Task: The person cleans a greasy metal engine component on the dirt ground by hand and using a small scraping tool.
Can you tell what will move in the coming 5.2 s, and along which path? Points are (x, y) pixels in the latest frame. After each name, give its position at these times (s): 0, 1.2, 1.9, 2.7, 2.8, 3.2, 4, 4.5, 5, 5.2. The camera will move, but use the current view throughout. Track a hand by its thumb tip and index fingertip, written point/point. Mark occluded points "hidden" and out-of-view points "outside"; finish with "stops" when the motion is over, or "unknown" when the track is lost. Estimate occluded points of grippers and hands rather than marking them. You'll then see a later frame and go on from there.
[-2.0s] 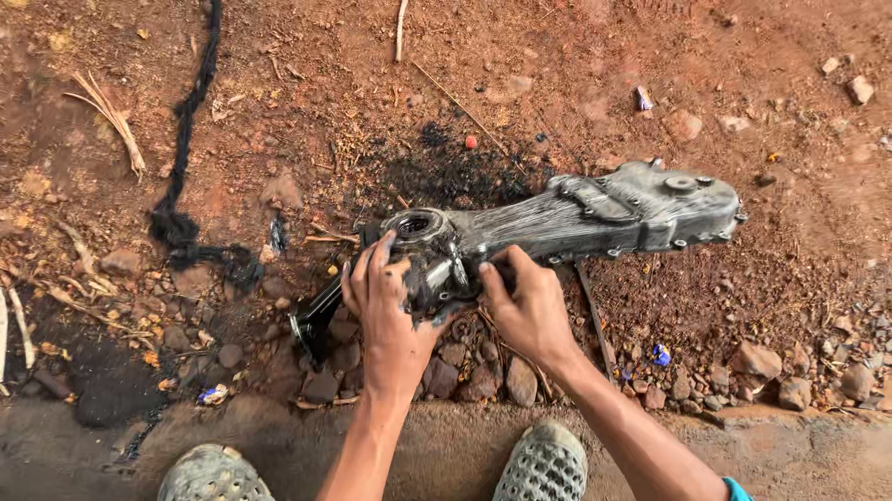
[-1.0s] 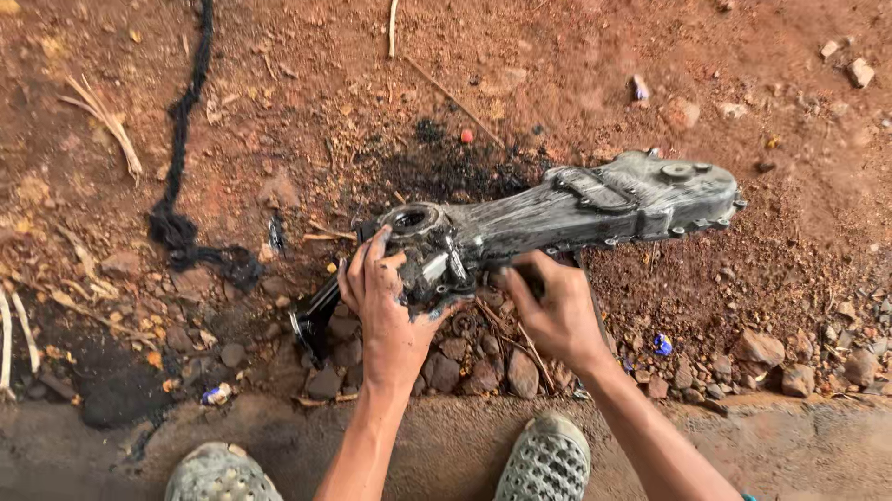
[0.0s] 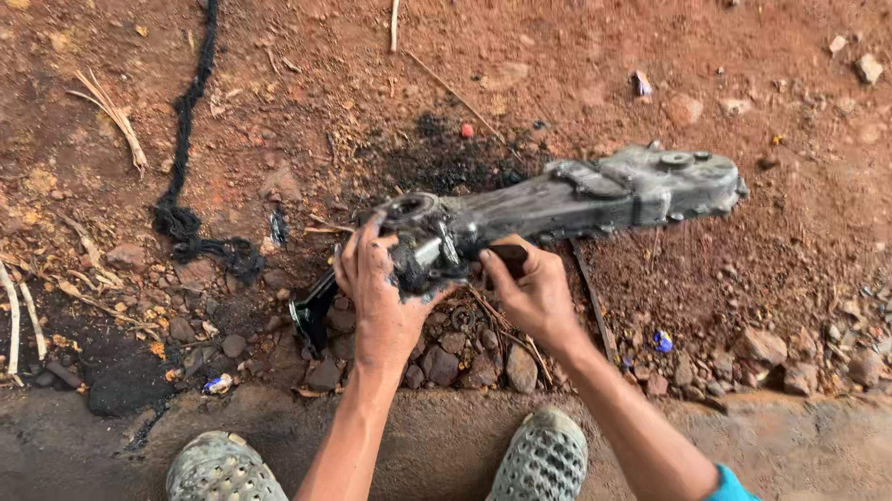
greasy gray metal engine casing: (541, 212) (550, 208) (545, 199) (542, 195) (541, 194) (540, 194) (539, 194) (548, 194) stops
small flat dark scraper: (505, 255) (513, 250) (518, 240) (499, 253) (497, 249) (520, 251) (534, 235) (526, 234) stops
left hand: (460, 289)/(389, 223) (464, 280)/(392, 226) (461, 271)/(382, 203) (457, 261)/(390, 206) (455, 266)/(383, 198) (460, 265)/(385, 204) (462, 266)/(387, 200) (461, 266)/(394, 211) (460, 269)/(389, 201) (461, 268)/(390, 202)
right hand: (490, 257)/(485, 264) (498, 252)/(495, 266) (516, 236)/(509, 244) (488, 252)/(496, 255) (485, 247)/(495, 254) (508, 257)/(509, 267) (526, 235)/(521, 241) (521, 232)/(516, 236) stops

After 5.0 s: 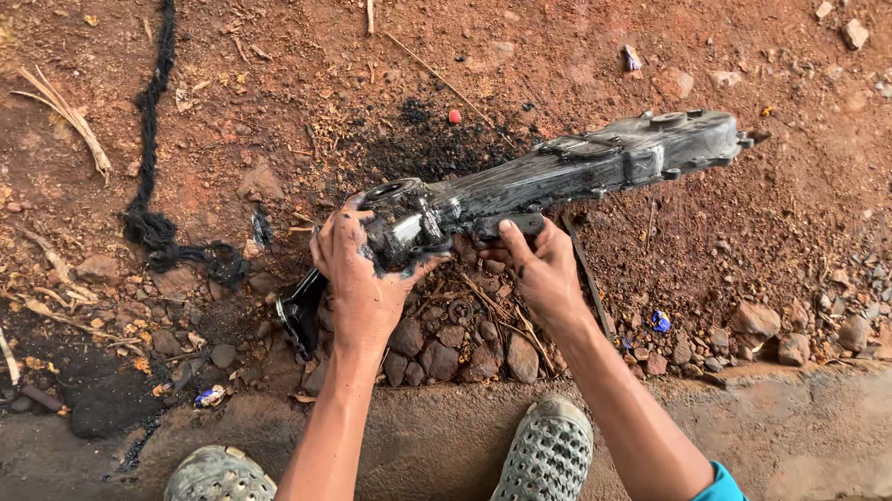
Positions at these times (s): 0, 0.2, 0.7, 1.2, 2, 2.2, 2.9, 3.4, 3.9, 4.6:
small flat dark scraper: (511, 225) (510, 225) (516, 226) (510, 220) (487, 228) (483, 222) (481, 214) (501, 218) (500, 220) (488, 219)
left hand: (445, 262)/(365, 196) (445, 262)/(367, 197) (440, 262)/(361, 197) (439, 258)/(359, 195) (438, 252)/(359, 195) stops
right hand: (504, 223)/(501, 227) (503, 223)/(498, 227) (507, 233)/(502, 241) (497, 215)/(484, 219) (482, 232)/(483, 230) (480, 228)/(486, 232) (482, 214)/(490, 223) (492, 218)/(486, 238) (487, 221)/(484, 241) (478, 219)/(473, 232)

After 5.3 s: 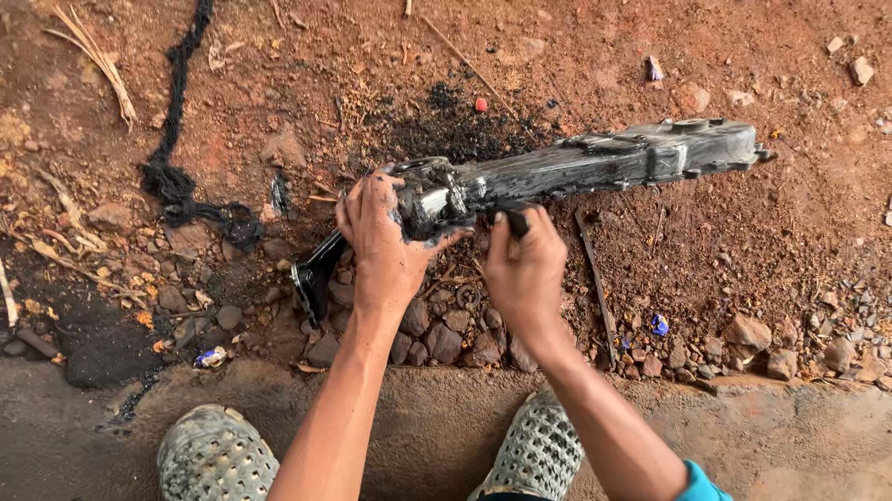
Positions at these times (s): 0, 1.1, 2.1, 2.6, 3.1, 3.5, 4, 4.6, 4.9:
greasy gray metal engine casing: (555, 170) (560, 181) (563, 198) (563, 212) (559, 209) (560, 187) (567, 177) (568, 183) (569, 184)
small flat dark scraper: (513, 218) (515, 231) (516, 281) (514, 277) (512, 273) (519, 248) (510, 205) (524, 210) (515, 215)
left hand: (467, 237)/(398, 181) (458, 248)/(394, 177) (463, 285)/(418, 203) (454, 292)/(427, 197) (460, 280)/(448, 189) (464, 234)/(446, 166) (456, 218)/(456, 156) (450, 230)/(448, 167) (461, 229)/(453, 163)
right hand: (501, 218)/(499, 215) (505, 230)/(494, 245) (516, 298)/(518, 280) (452, 325)/(460, 301) (509, 282)/(523, 281) (515, 248)/(519, 241) (509, 212)/(516, 226) (516, 212)/(509, 209) (506, 218)/(496, 217)

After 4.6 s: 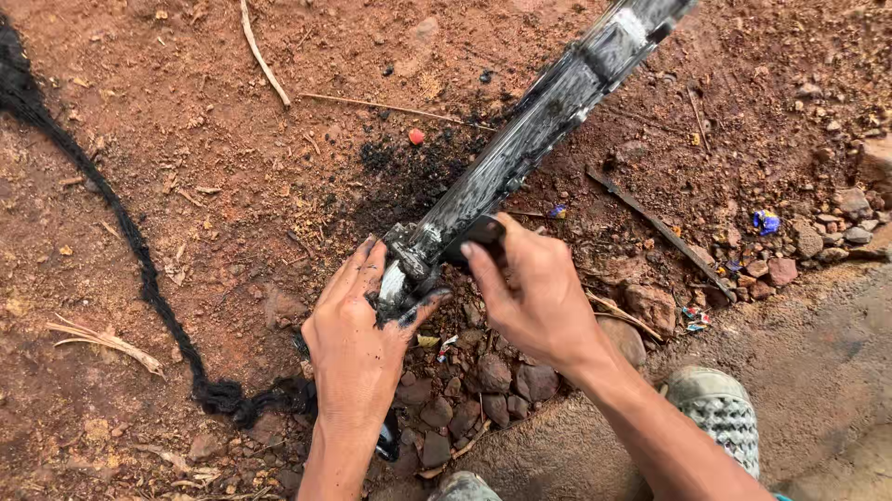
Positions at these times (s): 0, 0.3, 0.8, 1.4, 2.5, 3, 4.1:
greasy gray metal engine casing: (510, 153) (511, 158) (517, 163) (516, 165) (507, 162) (507, 178) (508, 158)
small flat dark scraper: (477, 237) (476, 241) (477, 254) (488, 280) (485, 297) (502, 294) (495, 256)
left hand: (426, 303)/(377, 245) (431, 301)/(376, 242) (434, 315)/(381, 252) (428, 326)/(382, 248) (439, 314)/(379, 247) (436, 328)/(381, 259) (446, 307)/(381, 243)
right hand: (468, 249)/(461, 247) (467, 255)/(460, 255) (470, 262)/(459, 267) (482, 284)/(475, 280) (483, 314)/(483, 293) (489, 295)/(502, 291) (478, 274)/(471, 270)

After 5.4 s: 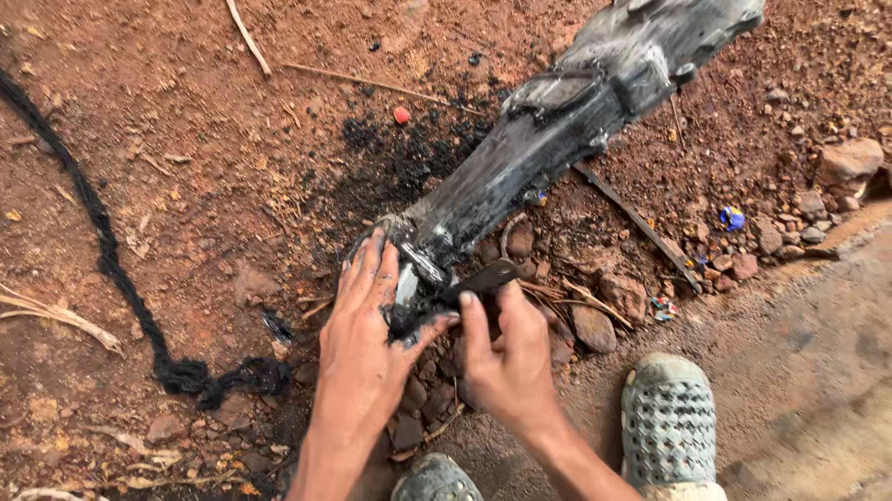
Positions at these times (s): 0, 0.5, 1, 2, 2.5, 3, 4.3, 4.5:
greasy gray metal engine casing: (509, 161) (505, 161) (506, 163) (505, 152) (498, 155) (497, 156) (491, 157) (488, 158)
small flat dark scraper: (484, 281) (497, 272) (501, 269) (473, 303) (484, 298) (462, 302) (464, 284) (475, 266)
left hand: (450, 318)/(386, 238) (446, 308)/(389, 241) (444, 316)/(389, 245) (390, 277)/(384, 229) (389, 275)/(383, 228) (391, 272)/(382, 226) (385, 261)/(382, 218) (383, 261)/(382, 219)
right hand: (468, 302)/(463, 299) (479, 287)/(478, 284) (488, 276)/(486, 270) (456, 309)/(458, 301) (466, 294)/(473, 293) (449, 301)/(455, 300) (447, 290)/(450, 286) (457, 282)/(451, 281)

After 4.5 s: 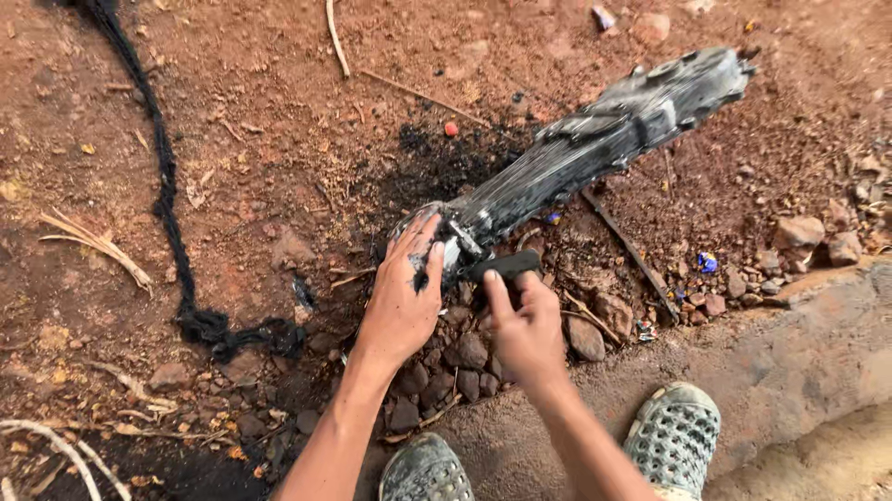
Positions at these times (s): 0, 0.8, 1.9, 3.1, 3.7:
greasy gray metal engine casing: (541, 173) (541, 163) (676, 281) (530, 173) (530, 169)
small flat dark scraper: (505, 267) (539, 238) (725, 322) (529, 243) (511, 244)
left hand: (438, 243)/(435, 212) (439, 240)/(436, 209) (595, 361)/(578, 301) (474, 301)/(440, 220) (461, 295)/(427, 213)
right hand: (488, 278)/(480, 280) (525, 246)/(523, 241) (734, 332)/(725, 305) (537, 283)/(521, 250) (522, 282)/(515, 272)

